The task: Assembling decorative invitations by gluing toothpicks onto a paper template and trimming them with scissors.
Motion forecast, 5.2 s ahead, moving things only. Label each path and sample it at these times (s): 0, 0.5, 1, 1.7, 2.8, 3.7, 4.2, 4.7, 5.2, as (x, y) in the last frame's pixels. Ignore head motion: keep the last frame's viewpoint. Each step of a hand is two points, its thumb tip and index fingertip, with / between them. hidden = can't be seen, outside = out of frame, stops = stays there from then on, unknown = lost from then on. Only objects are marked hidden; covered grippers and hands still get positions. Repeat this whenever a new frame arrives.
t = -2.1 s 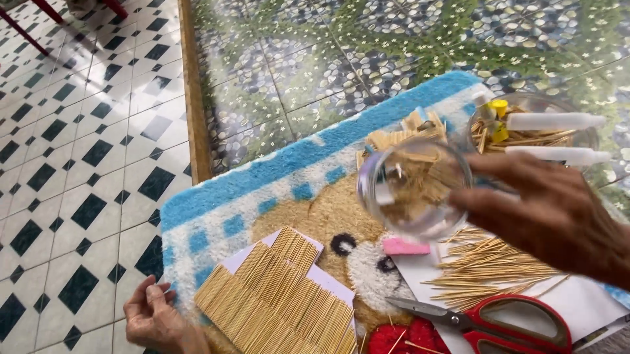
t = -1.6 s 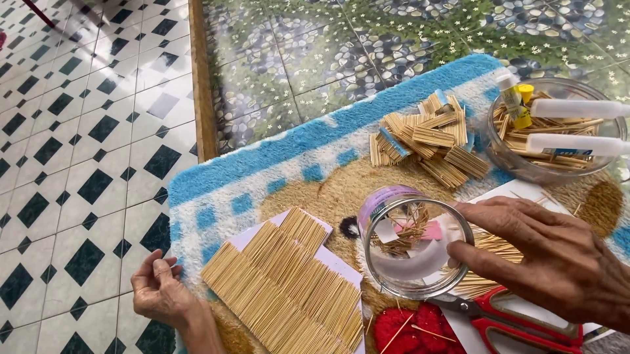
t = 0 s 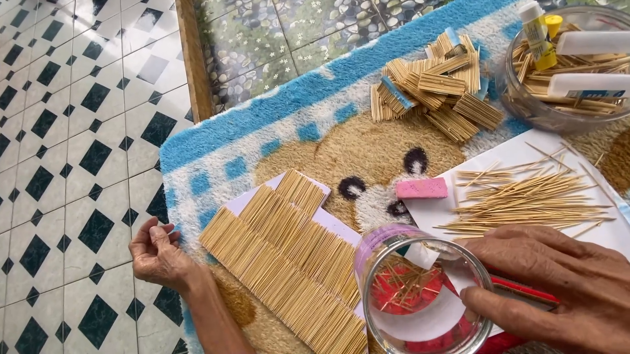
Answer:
clear jar with purple label: (419, 290) (374, 128) (371, 136) stops
short toothpick piece: hidden hidden hidden hidden (349, 122) (182, 213) (190, 214) (190, 211) hidden
left hand: (156, 228)/(154, 220) (156, 225)/(154, 218) (157, 228)/(153, 221) (156, 229)/(154, 223) (154, 225)/(152, 218) (184, 207)/(186, 201) (193, 210)/(195, 206) (196, 213)/(198, 211) (186, 206)/(196, 203)
right hand: outside/(471, 299) (406, 156)/(403, 142) (366, 131)/(377, 144) (365, 136)/(375, 146) (354, 118)/(357, 117) (161, 205)/(161, 197) (167, 208)/(175, 199) (177, 212)/(185, 202) (238, 151)/(227, 137)

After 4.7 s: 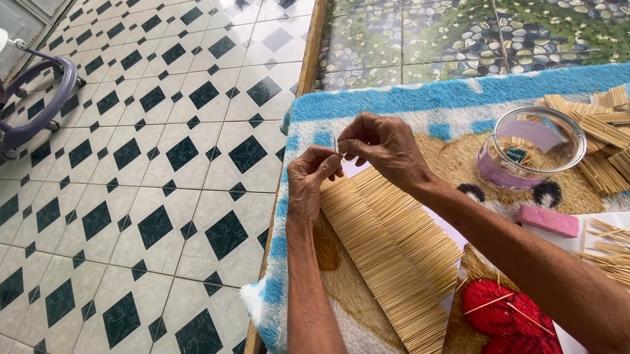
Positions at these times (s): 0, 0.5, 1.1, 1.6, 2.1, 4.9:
clear jar with purple label: (530, 149) (530, 149) (530, 149) (603, 151) (559, 157) outside
left hand: (338, 155)/(337, 155) (334, 146)/(339, 147) (299, 141)/(309, 137) stops
right hand: (335, 145)/(340, 141) (436, 108)/(434, 93) (574, 107)/(569, 101) outside (598, 137)/(591, 108) (628, 95)/outside

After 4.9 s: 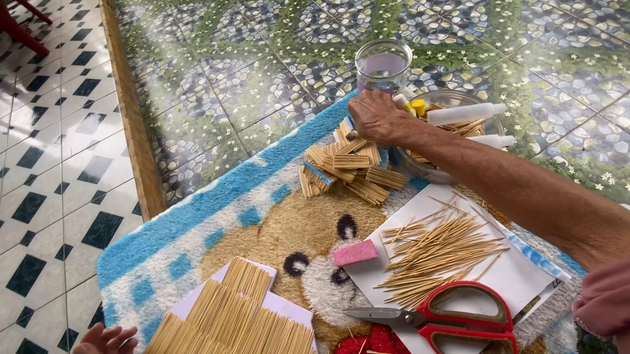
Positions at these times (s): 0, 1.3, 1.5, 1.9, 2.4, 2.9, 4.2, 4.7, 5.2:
right hand: (359, 123)/(365, 123) (338, 293)/(327, 286) (337, 344)/(326, 333) outside outside outside outside outside outside

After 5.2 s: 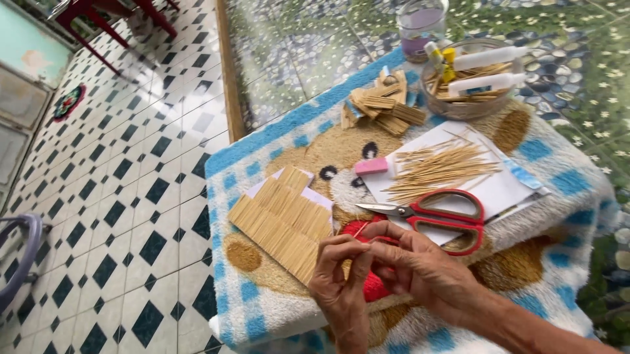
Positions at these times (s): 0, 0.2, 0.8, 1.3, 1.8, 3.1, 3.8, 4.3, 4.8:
red-handled scissors: (428, 216) (428, 216) (441, 231) (536, 348) outside (427, 209) stops
short toothpick piece: (368, 243) (353, 262) (389, 333) outside outside (404, 319) (380, 305) (360, 286) (327, 250)
left hand: (368, 249)/(364, 247) (350, 265)/(350, 264) (394, 339)/(394, 333) outside outside (407, 327)/(403, 319) (378, 305)/(372, 304) (357, 292)/(358, 290) (273, 280)/(272, 274)
right hand: (375, 246)/(370, 234) (438, 231)/(432, 211) (458, 247)/(457, 238) outside/(534, 309) outside/(528, 348) (430, 220)/(442, 205) (388, 314)/(382, 314) (366, 280)/(368, 286) (331, 249)/(336, 254)

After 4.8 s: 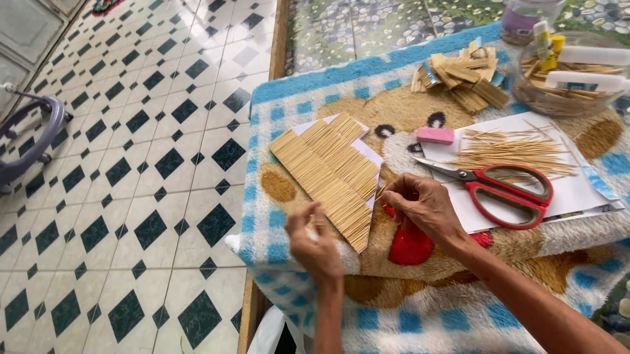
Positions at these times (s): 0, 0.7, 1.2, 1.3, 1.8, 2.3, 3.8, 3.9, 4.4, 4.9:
short toothpick piece: (380, 194) (369, 197) (376, 208) (379, 208) (374, 216) (379, 198) (372, 197) stops
left hand: (315, 208)/(316, 202) (327, 213)/(331, 209) (382, 220)/(373, 205) (381, 220)/(375, 204) (372, 218)/(365, 215) (328, 216)/(322, 210) (311, 208)/(315, 206) stops
right hand: (385, 194)/(387, 200) (378, 194)/(377, 199) (382, 217)/(380, 218) (382, 218)/(378, 218) (381, 222)/(376, 219) (387, 199)/(386, 201) (379, 194)/(376, 194) (380, 197)/(377, 197) stops

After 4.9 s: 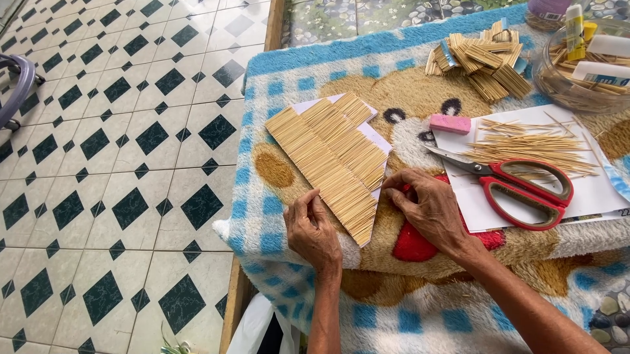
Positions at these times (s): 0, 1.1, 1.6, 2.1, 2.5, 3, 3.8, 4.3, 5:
left hand: (315, 194)/(320, 193) (296, 192)/(299, 186) (224, 129)/(222, 121) (224, 127)/(225, 118) (227, 126)/(228, 117) stops
right hand: (388, 189)/(384, 186) (389, 186)/(386, 183) (394, 178)/(390, 175) (387, 191)/(381, 184) (385, 191)/(377, 184) (384, 195)/(374, 183) stops

